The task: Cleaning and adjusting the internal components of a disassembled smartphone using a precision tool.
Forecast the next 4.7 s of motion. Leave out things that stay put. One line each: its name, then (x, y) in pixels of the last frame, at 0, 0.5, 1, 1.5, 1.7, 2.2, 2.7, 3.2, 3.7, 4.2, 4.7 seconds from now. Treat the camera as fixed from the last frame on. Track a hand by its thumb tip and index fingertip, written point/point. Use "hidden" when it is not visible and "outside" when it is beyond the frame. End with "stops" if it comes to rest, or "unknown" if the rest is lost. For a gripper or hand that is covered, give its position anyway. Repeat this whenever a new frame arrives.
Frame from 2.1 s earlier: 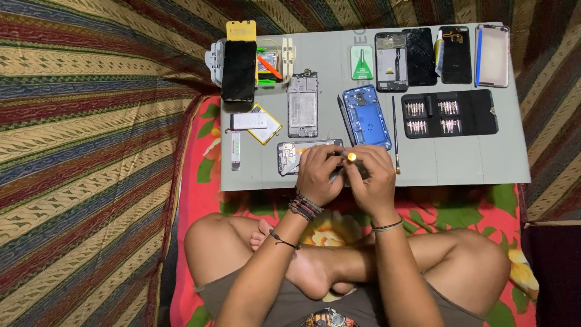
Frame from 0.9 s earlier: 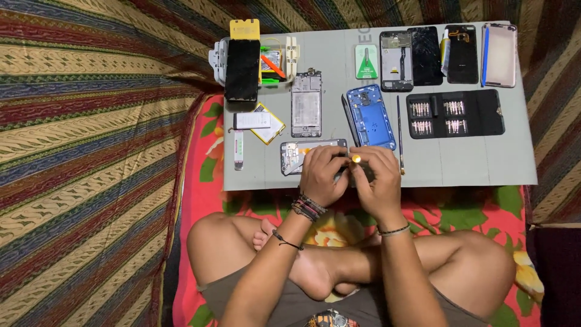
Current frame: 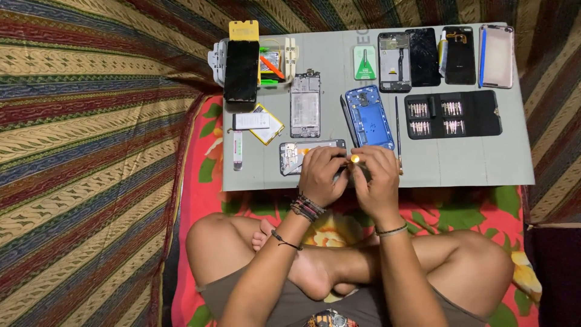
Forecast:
copper precision screwdriver: (353, 160) (352, 158) (355, 160) (355, 161) (353, 161) (381, 165) (356, 170) stops
curved metal tweezers: hidden (295, 171) (295, 169) (294, 170) (295, 170) (321, 155) (312, 161) (306, 159) (306, 171) (304, 157) (339, 131)
thin blue-handled paintbrush: (398, 134) (398, 134) (398, 134) (398, 134) (398, 134) (398, 134) (398, 134) (398, 134) (398, 134) (402, 130) (429, 141)
left hand: (348, 167)/(347, 163) (346, 167)/(346, 164) (347, 168)/(347, 162) (346, 168)/(346, 163) (346, 168)/(346, 164) (333, 169)/(332, 152) (309, 164)/(307, 160) (305, 166)/(304, 160) (301, 170)/(304, 164) (298, 168)/(296, 150) (332, 140)/(337, 127)
right hand: (352, 163)/(347, 159) (352, 164)/(349, 162) (352, 163)/(352, 161) (350, 163)/(350, 163) (351, 164)/(349, 163) (382, 165)/(391, 161) (352, 173)/(356, 169) (347, 176)/(352, 164) (388, 165)/(392, 161) (404, 158)/(415, 142) (402, 132)/(408, 133)

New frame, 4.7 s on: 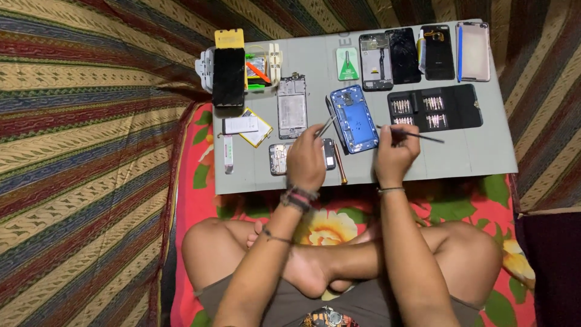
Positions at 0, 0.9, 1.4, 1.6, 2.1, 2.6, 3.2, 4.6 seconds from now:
curved metal tweezers: (323, 129) (342, 128) stops
thin blue-handled paintbrush: (410, 134) (415, 146) stops
left hand: (317, 139)/(321, 126) (341, 129)/(339, 126) stops

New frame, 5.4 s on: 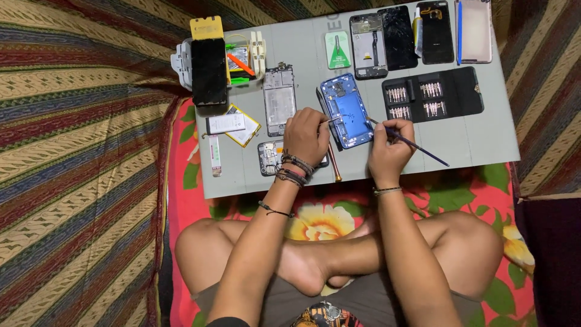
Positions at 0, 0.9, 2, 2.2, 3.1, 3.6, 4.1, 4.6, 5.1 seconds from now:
curved metal tweezers: (330, 121) (297, 162) (291, 196) (292, 196) (296, 197) (296, 198) (302, 191) (306, 201) (304, 201)
thin blue-handled paintbrush: (409, 143) (411, 171) (382, 235) (381, 234) (389, 232) (383, 235) (385, 219) (385, 211) (379, 210)
left hand: (326, 123)/(327, 122) (295, 168)/(300, 168) (284, 203)/(291, 201) (283, 203)/(290, 201) (285, 204)/(292, 200) (286, 205)/(290, 199) (297, 197)/(302, 194) (304, 200)/(311, 200) (302, 200)/(309, 200)
right hand: (380, 125)/(384, 127) (373, 139)/(377, 143) (331, 198)/(338, 199) (330, 197)/(337, 198) (345, 194)/(349, 197) (330, 196)/(333, 200) (341, 194)/(347, 195) (340, 192)/(346, 192) (335, 195)/(339, 193)

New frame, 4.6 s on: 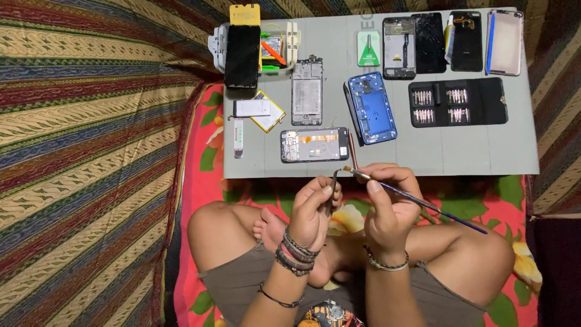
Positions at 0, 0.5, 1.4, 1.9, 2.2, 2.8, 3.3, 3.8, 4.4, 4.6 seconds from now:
thin blue-handled paintbrush: (415, 200) (409, 199) (412, 205) (411, 210) (412, 212) (418, 221) (413, 226) (423, 218) (407, 203) (410, 203)
left hand: (330, 186)/(337, 187) (329, 186)/(335, 187) (329, 186)/(336, 187) (327, 185)/(334, 186) (326, 185)/(332, 184) (319, 183)/(323, 183) (317, 188)/(323, 184) (316, 187)/(322, 186) (332, 193)/(340, 191) (331, 193)/(339, 192)
right hand: (372, 179)/(377, 180) (366, 181)/(369, 180) (369, 182)/(373, 182) (365, 185)/(371, 185) (365, 185)/(368, 186) (371, 188)/(377, 191) (364, 192)/(370, 196) (380, 184)/(385, 187) (368, 186)/(375, 188) (373, 188)/(379, 187)

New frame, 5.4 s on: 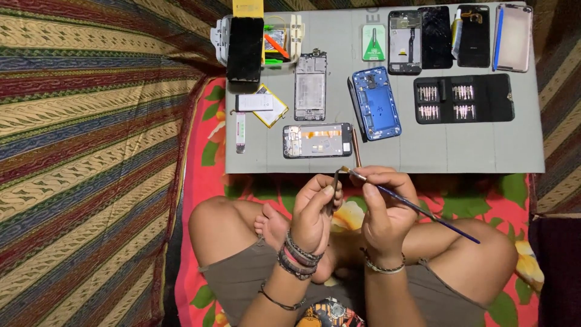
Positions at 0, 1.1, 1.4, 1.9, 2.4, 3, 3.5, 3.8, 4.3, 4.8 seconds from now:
copper precision screwdriver: (356, 147) (356, 147) (356, 147) (356, 147) (356, 147) (356, 147) (356, 147) (356, 147) (357, 150) (364, 136)
curved metal tweezers: (334, 186) (332, 185) (332, 183) (332, 184) (329, 181) (307, 172) stops
thin blue-handled paintbrush: (410, 205) (417, 222) (400, 217) (399, 210) (404, 206) (373, 134) (355, 131) stops
left hand: (332, 188)/(338, 187) (330, 185)/(336, 185) (329, 184)/(335, 184) (329, 186)/(335, 185) (328, 184)/(332, 183) (307, 175)/(311, 175) stops
right hand: (368, 183)/(372, 183) (366, 178)/(370, 182) (362, 180)/(367, 184) (367, 181)/(371, 184) (373, 173)/(377, 175) (379, 160)/(379, 145) (365, 162)/(366, 149) (372, 154)/(375, 142) (352, 163)/(361, 156) (369, 154)/(372, 152)

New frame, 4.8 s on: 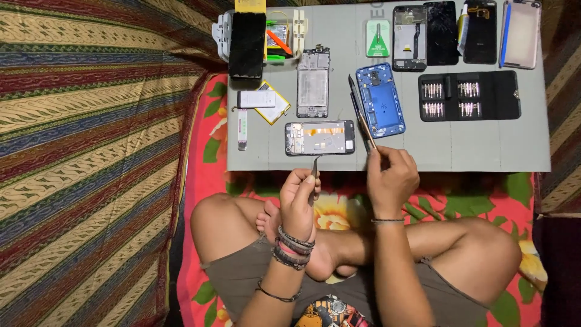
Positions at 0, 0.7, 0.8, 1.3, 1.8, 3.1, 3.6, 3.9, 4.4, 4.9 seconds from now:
copper precision screwdriver: (368, 134) (348, 168) (335, 170) (351, 174) (348, 174) stops
left hand: (312, 176)/(318, 175) (312, 175)/(316, 174) (314, 176)/(319, 176) (316, 179)/(321, 177) (319, 181)/(325, 180) stops
right hand: (373, 152)/(376, 151) (355, 180)/(347, 174) (350, 184)/(342, 171) (360, 179)/(352, 174) (361, 179)/(351, 174) (359, 180)/(347, 177) stops

